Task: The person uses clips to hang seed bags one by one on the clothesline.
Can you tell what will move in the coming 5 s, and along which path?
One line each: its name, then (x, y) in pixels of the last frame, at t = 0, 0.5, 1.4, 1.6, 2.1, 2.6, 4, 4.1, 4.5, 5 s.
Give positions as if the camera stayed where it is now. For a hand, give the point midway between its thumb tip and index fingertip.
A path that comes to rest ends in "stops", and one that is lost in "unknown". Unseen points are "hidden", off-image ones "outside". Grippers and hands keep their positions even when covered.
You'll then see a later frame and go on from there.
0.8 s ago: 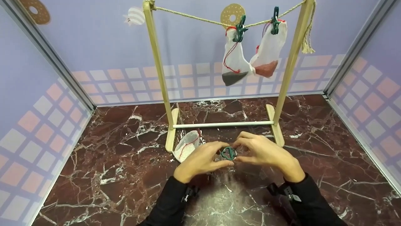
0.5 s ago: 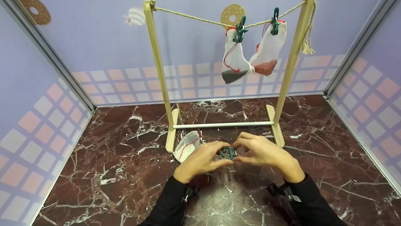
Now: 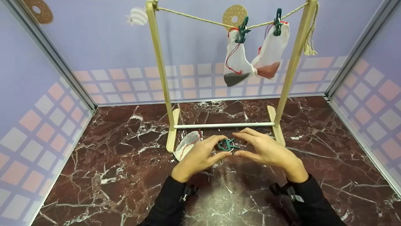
dark green plastic clip: (227, 145) (228, 145) (229, 145) (229, 144) (231, 141) stops
mesh bag of white seeds: (187, 146) (187, 146) (187, 146) (187, 146) (187, 146) hidden (194, 151) stops
left hand: (227, 145) (228, 145) (227, 146) (227, 146) (224, 144) (207, 132) (184, 141) (184, 141) (183, 141) (184, 145)
right hand: (232, 142) (233, 142) (232, 141) (232, 141) (234, 137) (237, 134) (236, 135) stops

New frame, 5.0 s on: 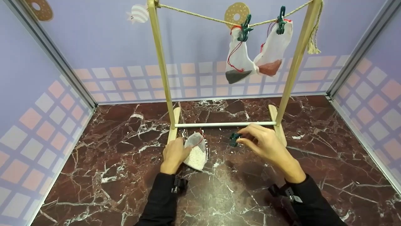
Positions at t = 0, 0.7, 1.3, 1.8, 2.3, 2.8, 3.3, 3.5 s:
dark green plastic clip: (234, 139) (234, 139) (234, 140) (235, 140) (235, 139) (235, 139) (238, 134) (236, 122)
mesh bag of white seeds: (196, 151) (198, 152) (197, 151) (196, 150) (195, 140) (190, 122) (191, 114) (187, 103)
left hand: (185, 144) (185, 147) (188, 144) (185, 144) (187, 134) (184, 121) (183, 113) (181, 107)
right hand: (236, 136) (235, 137) (235, 137) (236, 136) (236, 136) (236, 136) (241, 130) (241, 121)

